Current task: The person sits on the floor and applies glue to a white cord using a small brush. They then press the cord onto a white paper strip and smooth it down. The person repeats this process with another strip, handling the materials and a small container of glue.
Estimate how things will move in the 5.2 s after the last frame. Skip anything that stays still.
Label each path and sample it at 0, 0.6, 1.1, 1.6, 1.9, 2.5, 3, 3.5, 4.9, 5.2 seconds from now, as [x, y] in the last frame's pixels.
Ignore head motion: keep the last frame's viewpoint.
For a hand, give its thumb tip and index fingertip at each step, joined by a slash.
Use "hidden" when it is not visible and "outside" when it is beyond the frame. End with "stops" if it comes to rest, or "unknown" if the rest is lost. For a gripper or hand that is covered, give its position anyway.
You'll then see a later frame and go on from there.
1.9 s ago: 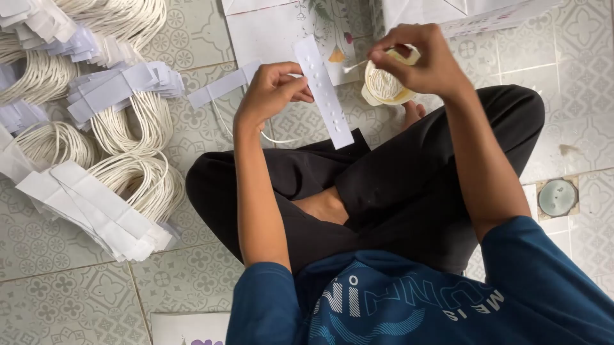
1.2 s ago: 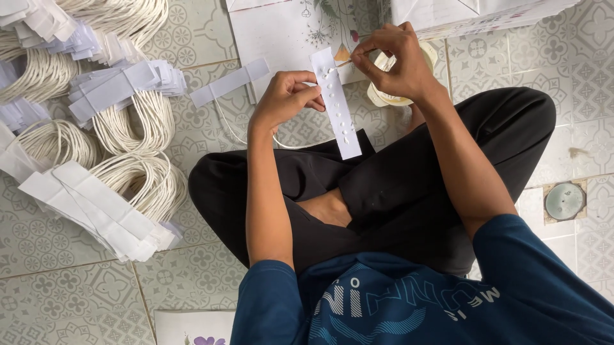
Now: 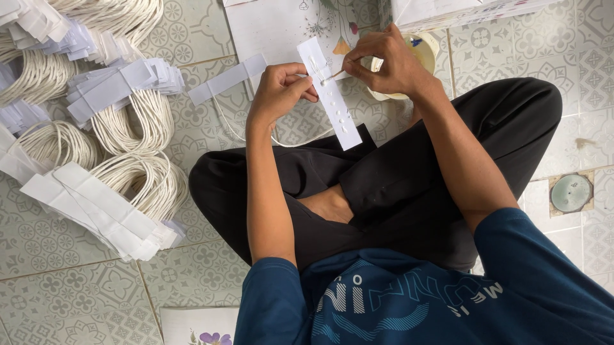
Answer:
white paper strip with cord handle: [329, 94] [326, 89] [324, 85] [328, 85] [325, 82] [317, 79] [307, 73] [302, 39] [307, 105] [294, 108]
thin wooden glue brush: [343, 71] [344, 79] [348, 81] [345, 77] [346, 83] [349, 91] [366, 75] hidden [429, 62] [429, 62]
white paper bag with flower print: [286, 31] [286, 31] [286, 31] [286, 31] [286, 31] [286, 31] [286, 31] [286, 31] [281, 30] [278, 19]
left hand: [310, 82]/[318, 79] [305, 78]/[310, 79] [303, 74]/[308, 72] [308, 76]/[312, 77] [305, 72]/[308, 68] [295, 70]/[300, 77] [283, 68]/[289, 69] [278, 56]/[282, 56] [293, 69]/[282, 78] [289, 55]/[277, 66]
right hand: [346, 67]/[348, 71] [344, 72]/[357, 78] [350, 74]/[375, 82] [345, 68]/[359, 77] [348, 75]/[369, 83] [350, 83]/[371, 89] [368, 65]/[365, 76] [403, 54]/[398, 53] [318, 154]/[319, 158] [306, 153]/[308, 159]

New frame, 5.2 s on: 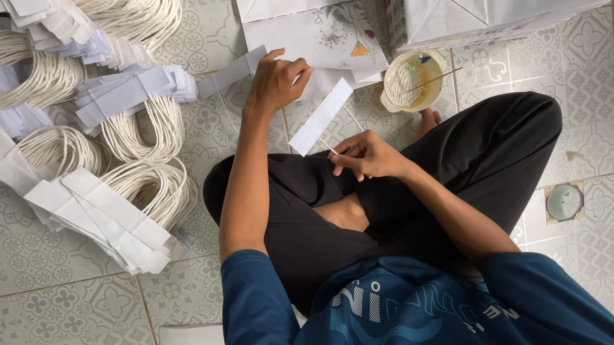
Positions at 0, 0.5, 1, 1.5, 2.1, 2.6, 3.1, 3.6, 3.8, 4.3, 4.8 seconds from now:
white paper strip with cord handle: [320, 117] [319, 104] [308, 110] [315, 87] [324, 87] [323, 87] [325, 88] [325, 90] [326, 91] [321, 116] [321, 116]
white paper bag with flower print: [309, 33] [307, 29] [305, 35] [304, 34] [309, 39] stops
left hand: [310, 67]/[297, 77] [308, 67]/[291, 81] [300, 62]/[287, 76] [299, 64]/[287, 78] [304, 76]/[296, 85] [307, 80]/[298, 90] [307, 81]/[300, 90] [308, 82]/[299, 90] [308, 84]/[300, 91] [300, 105]/[300, 96] [299, 115]/[298, 93]
right hand: [332, 160]/[332, 166] [326, 134]/[330, 146] [317, 144]/[319, 153] [312, 116]/[312, 125] [333, 110]/[337, 98] [351, 108]/[348, 102] [353, 108]/[349, 105] [349, 113]/[347, 110] [351, 112]/[346, 111] [342, 103]/[339, 94] [316, 117]/[321, 87]

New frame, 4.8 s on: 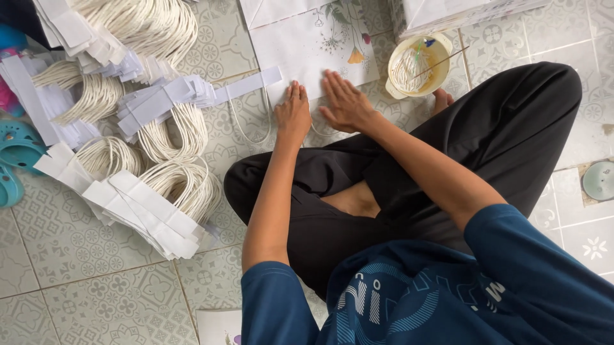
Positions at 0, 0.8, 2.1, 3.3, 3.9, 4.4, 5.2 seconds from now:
white paper strip with cord handle: [246, 85] [246, 85] [370, 60] [373, 60] [370, 59] [371, 59] [381, 64]
thin wooden glue brush: [441, 62] [441, 62] [431, 63] [427, 45] [427, 44] [428, 56] [430, 58]
left hand: [303, 109]/[302, 88] [278, 88]/[281, 89] [351, 77]/[361, 77] [354, 75]/[365, 76] [350, 75]/[364, 75] [353, 75]/[367, 76] [362, 75]/[374, 79]
right hand: [319, 110]/[322, 80] [331, 107]/[331, 80] [440, 64]/[435, 57] [438, 41]/[429, 42] [441, 39]/[432, 38] [437, 52]/[427, 55] [445, 55]/[439, 64]

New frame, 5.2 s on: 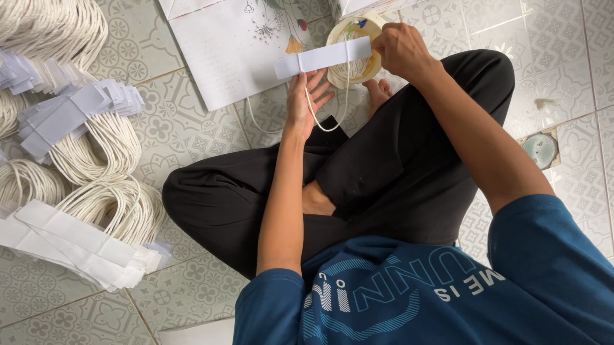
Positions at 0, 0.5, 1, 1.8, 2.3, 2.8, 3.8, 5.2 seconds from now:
white paper strip with cord handle: [322, 58] [306, 51] [306, 52] [310, 52] [295, 49] [315, 49] [316, 50] [307, 52]
thin wooden glue brush: [374, 46] [372, 43] [371, 32] [373, 48] [374, 47] [340, 48] [341, 47] [369, 50]
left hand: [303, 71]/[316, 75] [291, 69]/[304, 70] [291, 72]/[304, 72] [293, 70]/[304, 73] [280, 69]/[291, 60] [301, 66]/[300, 46] [298, 67]/[298, 48] [293, 70]/[298, 61]
right hand: [387, 43]/[383, 54] [378, 37]/[369, 38] [381, 27]/[372, 26] [385, 42]/[375, 45] [386, 49]/[376, 50] [347, 45]/[343, 48] [357, 38]/[359, 54] [380, 46]/[369, 49]

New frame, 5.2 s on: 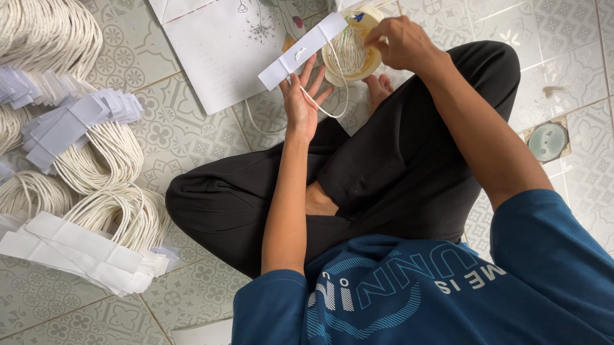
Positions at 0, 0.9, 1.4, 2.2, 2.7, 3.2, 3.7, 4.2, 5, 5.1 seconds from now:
white paper strip with cord handle: [303, 52] [297, 49] [298, 50] [302, 49] [301, 48] [301, 48] [293, 50] [291, 57] stops
thin wooden glue brush: [367, 46] [347, 40] [350, 44] [345, 38] [354, 62] [352, 58] [371, 50] [339, 38] [334, 42] [335, 41]
left hand: [290, 71]/[294, 62] [288, 68]/[284, 55] [288, 72]/[287, 58] [291, 71]/[293, 60] [289, 71]/[295, 69] [289, 71]/[294, 63] [282, 71]/[284, 58] [271, 81]/[277, 59] [272, 82]/[278, 88] [272, 82]/[277, 91]
right hand: [378, 41]/[367, 45] [374, 45]/[366, 55] [367, 42]/[353, 48] [367, 34]/[360, 44] [367, 51]/[355, 61] [370, 52]/[354, 57] [385, 46]/[371, 49] [338, 33]/[344, 39] [333, 41]/[335, 36] [335, 39]/[340, 35]

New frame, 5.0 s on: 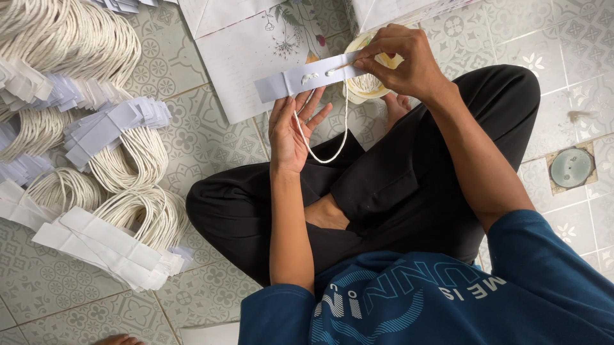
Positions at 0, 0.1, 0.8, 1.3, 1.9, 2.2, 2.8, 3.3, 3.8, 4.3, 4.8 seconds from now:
white paper strip with cord handle: [314, 76] [315, 76] [281, 72] [333, 67] [333, 66] [333, 67] [329, 67] [313, 66] [323, 70] stops
thin wooden glue brush: [354, 63] [355, 63] [403, 40] [387, 47] [394, 56] [390, 53] [400, 64] [371, 42] [329, 66] stops
left hand: [293, 98]/[299, 104] [294, 99]/[297, 107] [261, 96]/[268, 98] [314, 85]/[321, 74] [314, 84]/[322, 83] [314, 84]/[322, 79] [311, 82]/[312, 67] [295, 87]/[297, 71] [305, 88]/[313, 93] [309, 88]/[315, 97] [308, 88]/[315, 91]
right hand: [353, 62]/[355, 58] [356, 60]/[360, 57] [408, 38]/[404, 39] [399, 43]/[384, 44] [408, 48]/[397, 51] [403, 42]/[389, 47] [410, 61]/[399, 63] [376, 41]/[373, 44] [343, 60]/[334, 65] [338, 61]/[331, 66] [337, 58]/[334, 61]

